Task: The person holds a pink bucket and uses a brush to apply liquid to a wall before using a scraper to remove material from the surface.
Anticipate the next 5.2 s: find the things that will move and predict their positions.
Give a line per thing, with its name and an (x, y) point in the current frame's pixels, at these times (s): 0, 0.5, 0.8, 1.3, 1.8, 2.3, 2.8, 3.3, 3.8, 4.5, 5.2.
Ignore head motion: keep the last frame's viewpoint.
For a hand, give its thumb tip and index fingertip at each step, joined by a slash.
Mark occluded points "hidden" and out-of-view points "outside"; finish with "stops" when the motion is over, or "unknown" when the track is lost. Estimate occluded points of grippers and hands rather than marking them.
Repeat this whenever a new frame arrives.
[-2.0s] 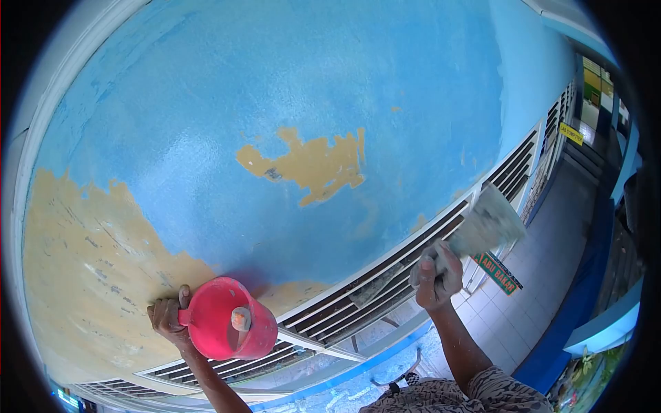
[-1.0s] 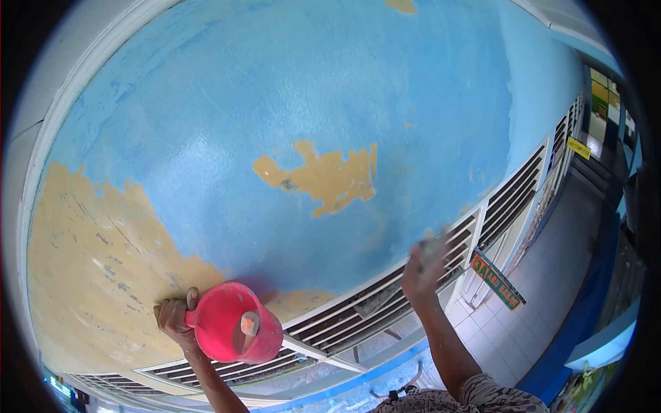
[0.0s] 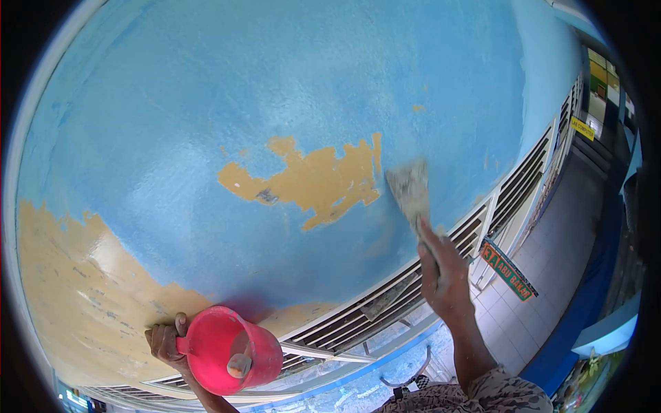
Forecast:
pink plastic bucket with handle: (231, 351) (231, 353) (231, 353) (232, 353) (231, 354) (232, 353) (232, 350) (231, 350) (232, 347) (236, 347) (275, 379)
metal paint scraper: (418, 217) (420, 231) (420, 234) (416, 237) (415, 238) (419, 222) (430, 231) (395, 204) (393, 215) (364, 222) (352, 211)
paintbrush with orange-tipped handle: (241, 364) (238, 370) (236, 368) (238, 368) (237, 371) (239, 372) (246, 362) (247, 365) (254, 355) (261, 345) (307, 377)
left hand: (177, 313)/(182, 335) (179, 314)/(186, 335) (179, 312)/(185, 333) (177, 313)/(183, 334) (178, 312)/(183, 333) (179, 309)/(184, 331) (176, 312)/(180, 334) (175, 313)/(181, 333) (180, 311)/(181, 335) (188, 320)/(186, 341) (225, 360)/(224, 384)
right hand: (423, 253)/(426, 220) (428, 275)/(427, 238) (423, 270)/(423, 233) (416, 221)/(417, 205) (410, 202)/(395, 214) (405, 181)/(394, 198) (418, 183)/(408, 196) (382, 155)/(371, 178) (364, 147)/(361, 176) (318, 140)/(318, 167) (287, 122)/(296, 150)

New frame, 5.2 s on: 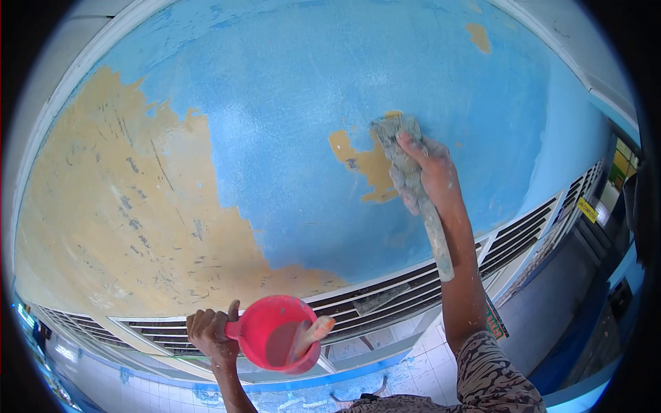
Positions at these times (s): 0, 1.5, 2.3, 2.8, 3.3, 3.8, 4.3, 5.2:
pink plastic bucket with handle: (279, 333) (326, 301) (318, 328) (299, 345) (307, 347) (311, 347) (320, 352) (332, 354)
metal paint scraper: (415, 188) (398, 171) (385, 185) (389, 198) (401, 166) (432, 132) (440, 167) (440, 210)
paintbrush with orange-tipped handle: (310, 338) (360, 305) (349, 336) (328, 349) (337, 350) (341, 351) (347, 354) (358, 358)
left hand: (236, 303)/(226, 327) (273, 267)/(264, 289) (265, 295)/(258, 318) (251, 319)/(247, 340) (262, 323)/(259, 341) (269, 324)/(263, 341) (279, 327)/(272, 343) (293, 332)/(285, 348)
right hand: (399, 122)/(390, 141) (378, 110)/(371, 132) (366, 128)/(358, 151) (367, 139)/(363, 152) (374, 103)/(369, 129) (407, 80)/(400, 97) (428, 113)/(415, 124) (426, 148)/(419, 153)

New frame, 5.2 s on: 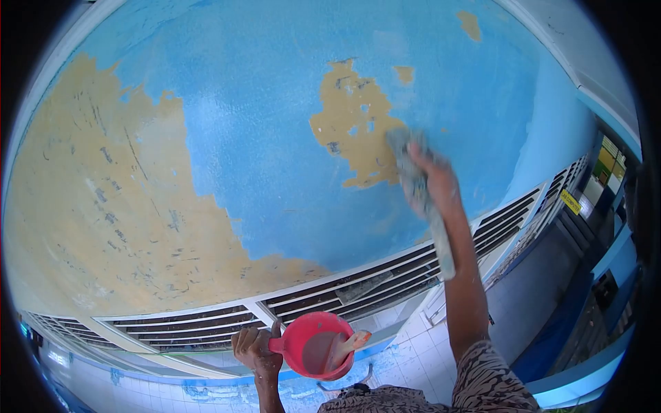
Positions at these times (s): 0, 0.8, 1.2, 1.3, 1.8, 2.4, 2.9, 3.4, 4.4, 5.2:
pink plastic bucket with handle: (317, 346) (321, 353) (326, 355) (321, 358) (317, 359) (307, 366) (312, 362) (319, 356) (337, 358) (322, 354)
metal paint scraper: (424, 196) (417, 166) (419, 182) (416, 171) (398, 191) (405, 196) (412, 151) (437, 138) (441, 139) (396, 222)
paintbrush with orange-tipped handle: (344, 349) (348, 354) (354, 356) (349, 358) (345, 360) (333, 368) (337, 363) (346, 359) (360, 358) (345, 351)
left hand: (276, 324)/(269, 342) (279, 330)/(272, 348) (284, 332)/(277, 348) (280, 335)/(274, 351) (276, 339)/(271, 355) (266, 348)/(261, 364) (271, 345)/(267, 360) (278, 338)/(273, 356) (301, 341)/(292, 355) (290, 357)/(284, 368)
right hand: (411, 133)/(403, 138) (406, 101)/(394, 115) (399, 116)/(389, 129) (395, 100)/(384, 114) (376, 119)/(365, 135) (381, 131)/(374, 144) (389, 91)/(380, 104) (415, 87)/(406, 101) (422, 86)/(410, 102) (380, 168)/(369, 175)

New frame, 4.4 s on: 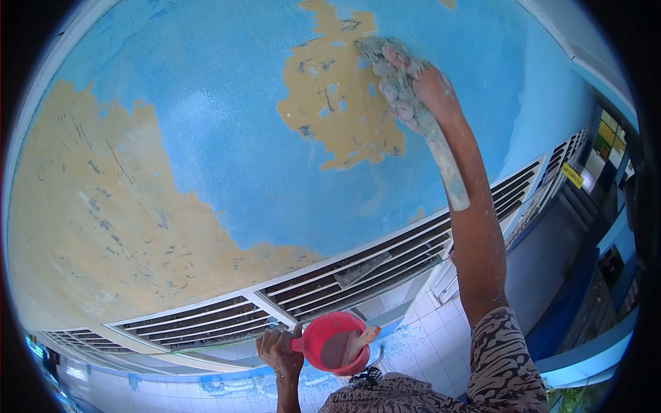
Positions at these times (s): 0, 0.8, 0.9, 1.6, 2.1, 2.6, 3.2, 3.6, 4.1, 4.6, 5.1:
pink plastic bucket with handle: (336, 344) (322, 340) (318, 342) (325, 344) (320, 348) (322, 350) (305, 359) (292, 358) (292, 365) (303, 357) (317, 358)
metal paint scraper: (418, 112) (378, 202) (367, 175) (354, 208) (328, 213) (286, 191) (302, 189) (276, 183) (330, 202) (330, 198) (324, 163)
paintbrush with orange-tipped handle: (358, 343) (344, 336) (340, 338) (343, 337) (339, 341) (341, 343) (323, 352) (308, 349) (306, 356) (320, 349) (336, 351)
left hand: (299, 328)/(291, 342) (291, 345)/(285, 356) (287, 347)/(281, 358) (298, 357)/(291, 363) (293, 362)/(288, 368) (293, 365)/(288, 371) (280, 373)/(275, 381) (269, 371)/(265, 382) (271, 379)/(267, 389) (279, 371)/(275, 381) (291, 369)/(285, 379)
right hand: (391, 59)/(382, 76) (355, 148)/(347, 156) (341, 115)/(337, 129) (331, 166)/(330, 184) (302, 166)/(305, 185) (252, 140)/(262, 163) (272, 138)/(280, 161) (234, 127)/(247, 152) (304, 143)/(306, 167) (311, 138)/(310, 164) (305, 100)/(301, 126)

